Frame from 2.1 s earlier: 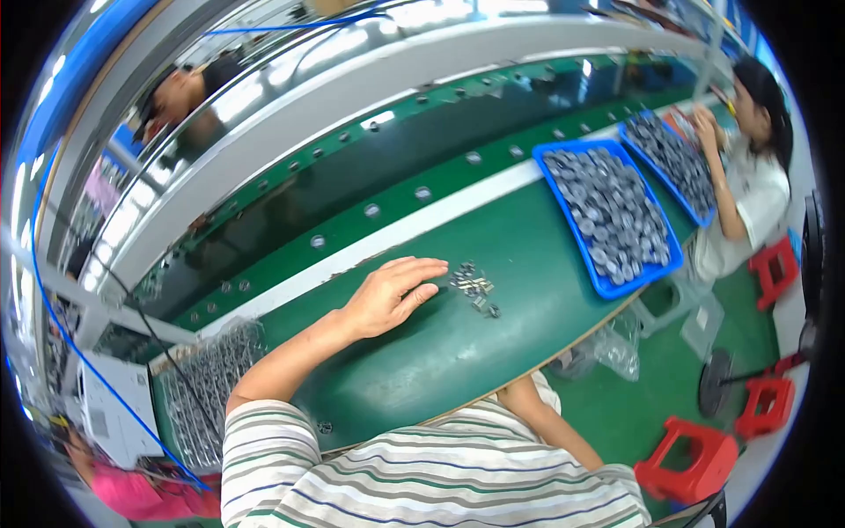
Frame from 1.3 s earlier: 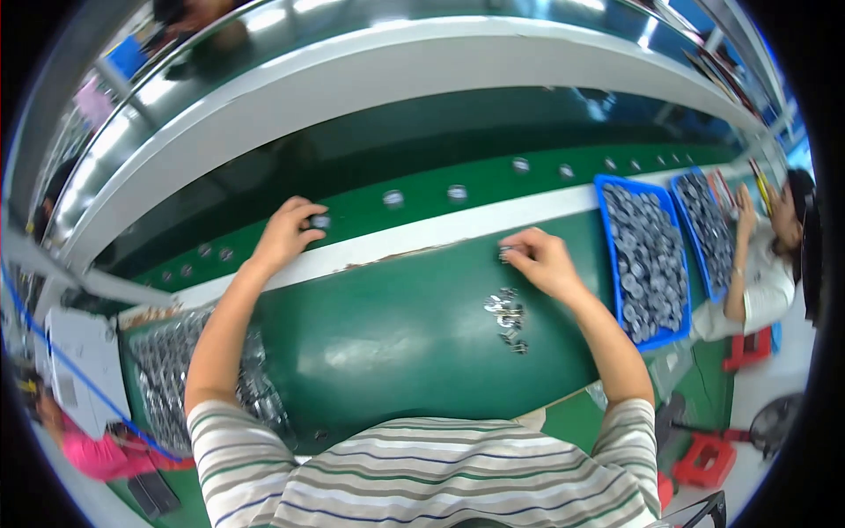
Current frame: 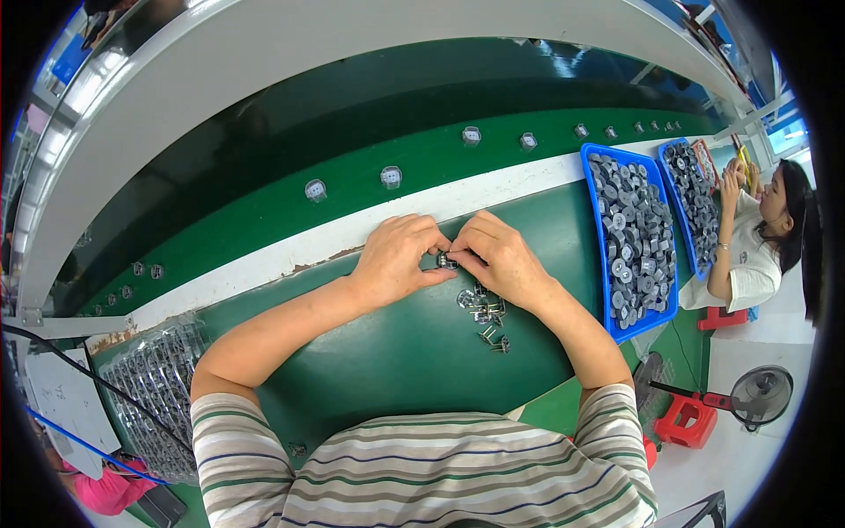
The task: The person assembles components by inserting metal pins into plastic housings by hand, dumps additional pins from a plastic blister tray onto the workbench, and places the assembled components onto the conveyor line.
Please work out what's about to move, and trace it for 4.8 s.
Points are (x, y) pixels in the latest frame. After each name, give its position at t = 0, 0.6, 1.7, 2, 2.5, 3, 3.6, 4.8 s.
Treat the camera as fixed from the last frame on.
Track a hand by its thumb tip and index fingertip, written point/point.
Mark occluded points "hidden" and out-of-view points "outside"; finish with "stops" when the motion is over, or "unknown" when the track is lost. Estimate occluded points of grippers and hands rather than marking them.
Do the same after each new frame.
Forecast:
gray plastic housing: (444, 261) (277, 194) (206, 229) stops
gray plastic housing: (316, 190) (316, 190) (431, 267) (429, 266) (298, 198) (290, 201) (270, 209) (270, 209)
gray plastic housing: (391, 176) (391, 176) (391, 176) (391, 176) (391, 176) (328, 197) (440, 263) (400, 232)
metal pin insert: (446, 260) (282, 189) hidden hidden hidden hidden hidden hidden
metal pin insert: hidden (486, 288) (433, 265) (430, 265) (296, 194) hidden hidden hidden
metal pin insert: hidden hidden hidden hidden (473, 304) (462, 271) (453, 264) (397, 229)
left hand: (446, 274)/(438, 251) (290, 199)/(280, 184) (425, 279)/(423, 256) (422, 280)/(423, 259) (294, 205)/(287, 193) (319, 210)/(318, 191) (430, 277)/(429, 257) (392, 246)/(391, 227)
right hand: (456, 256)/(462, 249) (503, 291)/(496, 281) (439, 263)/(444, 255) (441, 259)/(442, 254) (480, 315)/(483, 297) (472, 281)/(478, 278) (461, 258)/(467, 252) (470, 292)/(477, 275)

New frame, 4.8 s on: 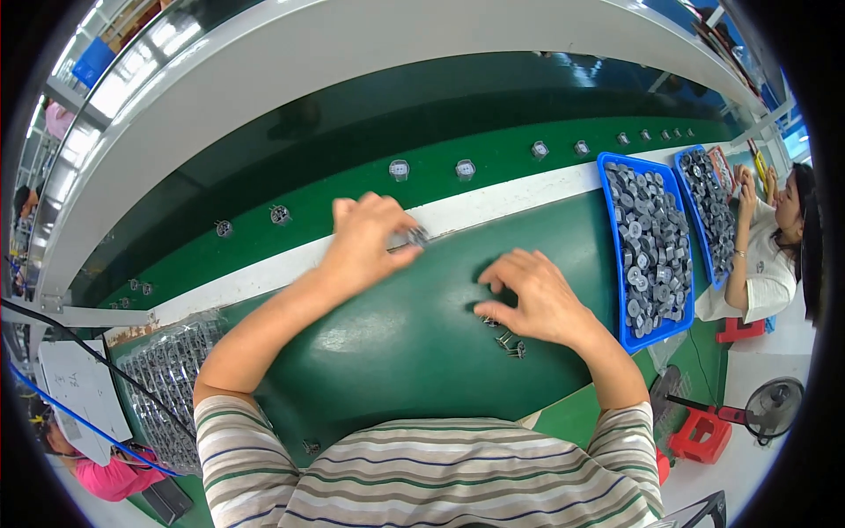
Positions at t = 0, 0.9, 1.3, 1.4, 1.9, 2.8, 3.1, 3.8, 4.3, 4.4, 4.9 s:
gray plastic housing: (416, 236) (341, 186) stops
gray plastic housing: (399, 169) (465, 229) (473, 256) (473, 256) (470, 256) (465, 258) (469, 259) (422, 217) (368, 211) (357, 210) (303, 206)
gray plastic housing: (465, 169) (465, 169) (465, 169) (465, 169) (465, 169) (465, 169) (465, 169) (465, 169) (465, 169) (382, 190) (469, 244)
metal pin insert: hidden hidden (482, 303) (484, 308) (516, 258) (465, 261) (465, 262) (415, 216) hidden hidden hidden
metal pin insert: hidden hidden hidden hidden (555, 166) (555, 166) (555, 166) (539, 168) (508, 234) (509, 237) (471, 243)
left hand: (413, 252)/(411, 234) (445, 238)/(446, 223) (462, 273)/(465, 249) (463, 274)/(466, 249) (462, 274)/(466, 252) (462, 277)/(457, 254) (463, 277)/(458, 255) (414, 231)/(406, 213) (372, 205)/(358, 185) (376, 204)/(367, 184) (462, 263)/(461, 240)
right hand: (487, 298)/(494, 282) (516, 278)/(507, 272) (492, 314)/(495, 301) (494, 319)/(499, 308) (516, 274)/(526, 268) (475, 257)/(480, 253) (476, 257)/(480, 254) (544, 175)/(549, 167) (517, 229)/(522, 231) (521, 230)/(525, 228) (475, 244)/(479, 238)

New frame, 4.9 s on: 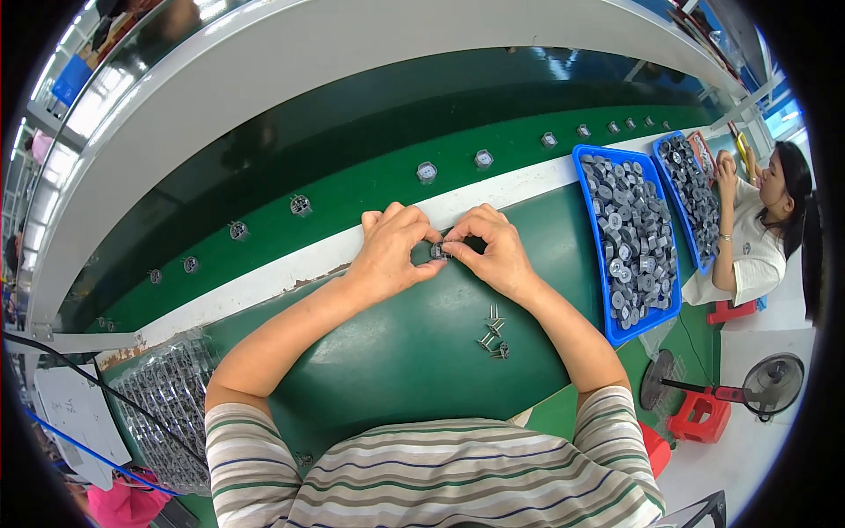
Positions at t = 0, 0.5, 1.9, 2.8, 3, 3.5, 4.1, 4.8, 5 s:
gray plastic housing: (437, 252) (439, 242) (311, 217) stops
gray plastic housing: (426, 172) (426, 172) (451, 249) (376, 192) stops
gray plastic housing: (483, 158) (483, 158) (483, 158) (438, 172) (487, 221) (489, 258) (489, 261) (502, 257) (515, 263)
metal pin insert: (495, 317) (495, 317) (448, 249) hidden hidden hidden hidden hidden hidden
metal pin insert: (495, 327) (495, 327) (495, 327) (491, 326) (501, 293) (506, 275) (478, 261) stops
left hand: (438, 267)/(435, 245) (430, 256)/(429, 234) (446, 265)/(445, 241) (437, 184)/(430, 162) (472, 235)/(470, 217) (473, 276)/(474, 252) (474, 277)/(472, 253) stops
right hand: (451, 248)/(454, 241) (469, 251)/(470, 236) (458, 244)/(461, 238) (496, 333)/(494, 323) (512, 296)/(513, 288) (503, 278)/(504, 269) (486, 259)/(489, 253) (502, 254)/(510, 234) (578, 244)/(594, 215)

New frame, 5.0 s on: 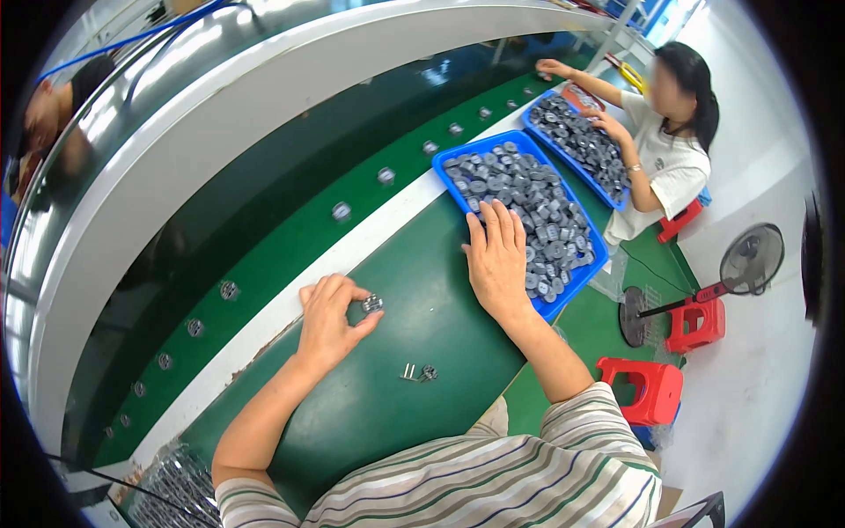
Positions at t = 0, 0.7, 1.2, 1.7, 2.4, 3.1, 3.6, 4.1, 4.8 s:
gray plastic housing: (372, 305) (326, 274) (266, 289) (218, 302) stops
gray plastic housing: (341, 211) (341, 211) (341, 211) (362, 296) (358, 295) (254, 284) stops
gray plastic housing: (387, 176) (387, 176) (387, 176) (387, 176) (387, 176) (387, 176) (365, 265) (372, 284) (382, 314)
metal pin insert: (374, 302) (327, 272) hidden hidden hidden hidden hidden hidden hidden
metal pin insert: (408, 374) (408, 374) (405, 343) (402, 313) (362, 293) hidden hidden hidden hidden
metal pin insert: (428, 374) (428, 374) (428, 374) (428, 374) (428, 374) (428, 374) (428, 374) (411, 348) (389, 313)
pair of gray plastic housings: hidden hidden hidden hidden hidden hidden (436, 238) (429, 265) (429, 265)
left hand: (378, 317)/(365, 301) (330, 286)/(316, 273) (322, 250)/(307, 222) (368, 310)/(364, 292) (357, 306)/(352, 288) (338, 226)/(327, 205) (376, 272)/(370, 254) (381, 302)/(370, 277) (392, 330)/(384, 308)
right hand: (469, 247)/(472, 215) (507, 244)/(499, 212) (401, 373)/(408, 367) (407, 309)/(408, 302) (413, 282)/(406, 254) (481, 194)/(476, 188) (462, 251)/(458, 240) (432, 390)/(416, 369) (400, 312)/(398, 304)

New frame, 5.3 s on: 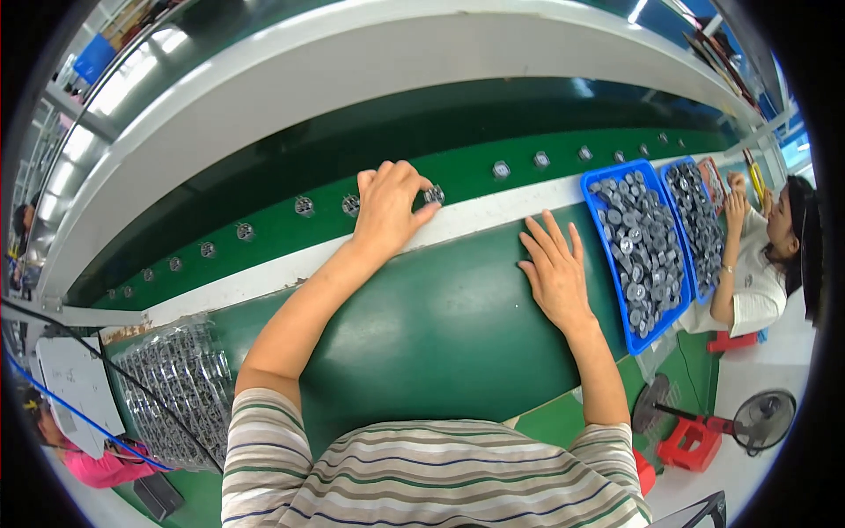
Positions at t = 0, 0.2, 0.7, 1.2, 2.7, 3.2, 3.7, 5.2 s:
gray plastic housing: (433, 195) (402, 179) stops
metal pin insert: (434, 193) (403, 176) hidden hidden hidden hidden hidden hidden
clear plastic blister tray: (172, 393) (172, 393) (172, 393) (206, 376) (222, 367) (372, 231) (369, 179) (380, 226)
heap of metal pin inserts: hidden hidden (164, 410) (206, 379) (225, 378) (373, 245) (389, 252) (414, 290)
left hand: (432, 210)/(427, 194) (405, 189)/(395, 172) (292, 338)/(276, 301) (134, 411)/(134, 413) (133, 385)/(140, 393) (234, 311)/(217, 287) (242, 275)/(206, 237) (210, 276)/(231, 244)
right hand: (527, 264)/(528, 237) (565, 242)/(564, 220) (504, 168)/(495, 157) (477, 170)/(470, 153) (319, 305)/(318, 270) (539, 212)/(531, 182) (550, 175)/(558, 137) (556, 194)/(548, 184)

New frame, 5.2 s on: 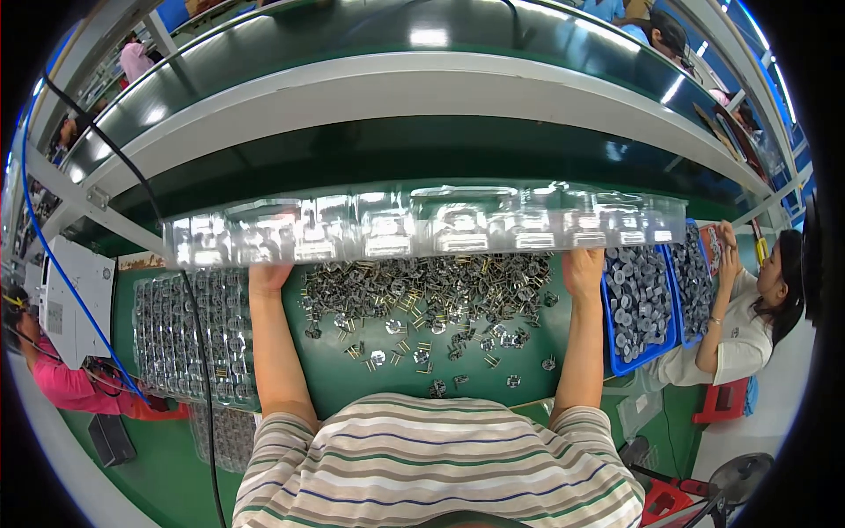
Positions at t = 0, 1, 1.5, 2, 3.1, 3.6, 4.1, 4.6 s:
clear plastic blister tray: (425, 222) (651, 385) (576, 524) hidden hidden hidden hidden hidden
heap of metal pin inserts: (425, 293) (425, 293) (425, 293) (425, 293) (437, 308) stops
left hand: (263, 229)/(288, 209) (338, 207)/(349, 191) (348, 203)/(354, 193) (363, 217)/(370, 209) (469, 245)/(484, 244) (403, 223)/(415, 227) (306, 231)/(324, 233) (469, 266)/(487, 249)
right hand: (568, 226)/(563, 217) (602, 475)/(606, 463) outside outside (558, 246)/(544, 244) (558, 233)/(537, 228) (563, 231)/(536, 235) (520, 249)/(505, 252)

